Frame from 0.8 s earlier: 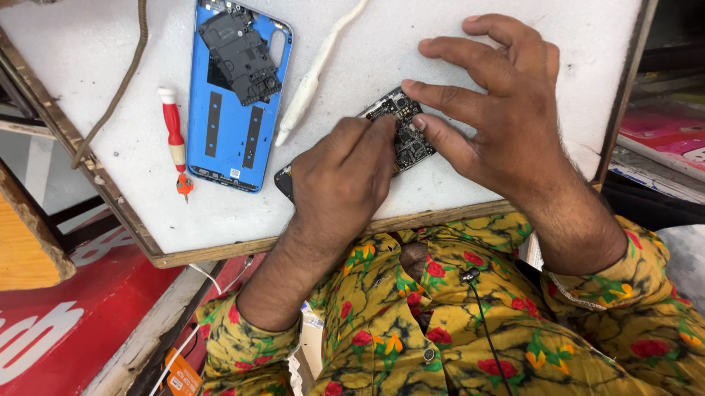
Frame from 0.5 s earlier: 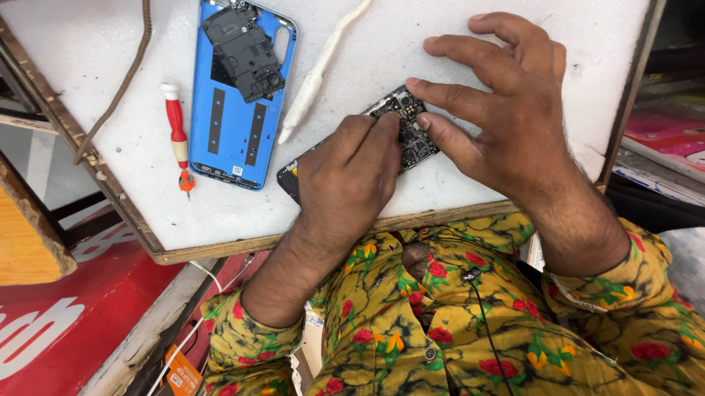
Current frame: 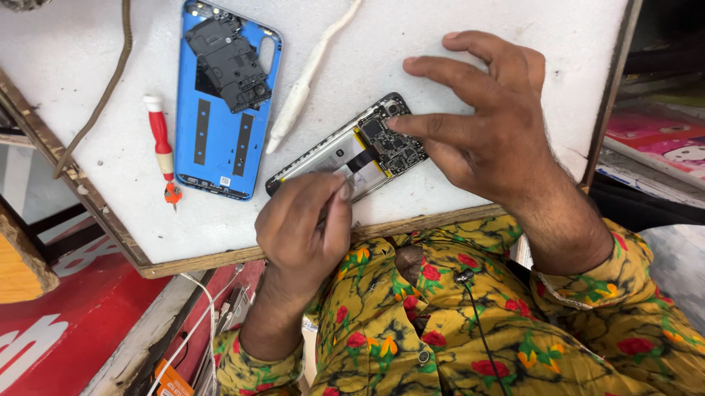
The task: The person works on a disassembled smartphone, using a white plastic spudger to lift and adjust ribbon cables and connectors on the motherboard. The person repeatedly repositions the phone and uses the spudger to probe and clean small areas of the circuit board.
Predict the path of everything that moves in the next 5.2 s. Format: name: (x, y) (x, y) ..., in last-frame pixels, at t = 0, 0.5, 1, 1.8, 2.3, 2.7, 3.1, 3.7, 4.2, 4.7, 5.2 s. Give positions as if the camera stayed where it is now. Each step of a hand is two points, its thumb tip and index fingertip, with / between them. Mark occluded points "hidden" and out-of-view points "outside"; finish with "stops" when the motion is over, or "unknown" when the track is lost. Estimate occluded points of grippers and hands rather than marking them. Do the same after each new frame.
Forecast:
opened smartphone with exposed battery and motherboard: (348, 152) (347, 150) (344, 156) (343, 161) (345, 166) (355, 154) (352, 146) (409, 110) (457, 85) (443, 95) (426, 92)
white plastic toothbrush: (315, 59) (315, 59) (315, 59) (315, 59) (315, 59) (315, 59) (315, 59) (315, 59) (322, 32) (318, 144) (341, 162)
thin gray metal blade: (339, 176) hidden hidden hidden hidden (113, 148) (112, 154) (109, 163) stops
left hand: (344, 182)/(337, 174) (350, 201)/(348, 188) (369, 154)/(368, 138) (377, 153)/(375, 136) (252, 162)/(239, 151) (119, 146)/(115, 140) (184, 151)/(160, 133) (163, 165)/(131, 148) (330, 84)/(307, 63) (314, 182)/(298, 147) (343, 197)/(342, 145)
right hand: (428, 135)/(397, 124) (424, 131)/(408, 109) (400, 178)/(382, 99) (407, 142)/(390, 109) (405, 186)/(381, 124) (415, 175)/(407, 136) (426, 146)/(425, 102) (486, 58)/outside (364, 86)/(337, 35) (432, 145)/(415, 49) (407, 134)/(396, 72)

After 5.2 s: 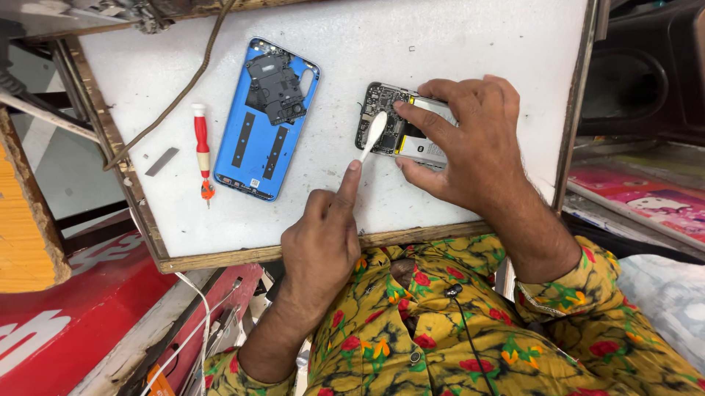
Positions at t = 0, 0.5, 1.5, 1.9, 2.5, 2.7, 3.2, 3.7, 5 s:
white plastic toothbrush: (355, 174) (365, 147) (338, 122) (320, 144) (370, 164) (375, 163) (374, 139) (364, 170) (372, 172)
left hand: (348, 213)/(354, 164) (353, 198)/(363, 144) (335, 177)/(321, 133) (315, 196)/(308, 144) (366, 206)/(372, 149) (372, 207)/(373, 148) (376, 194)/(372, 135) (373, 205)/(368, 148) (374, 211)/(378, 150)
right hand: (406, 162)/(401, 110) (405, 163)/(417, 115) (408, 162)/(418, 119) (411, 164)/(409, 116) (412, 160)/(411, 114) (412, 156)/(412, 112) (407, 157)/(414, 112) (407, 155)/(409, 109) (404, 148)/(427, 115)

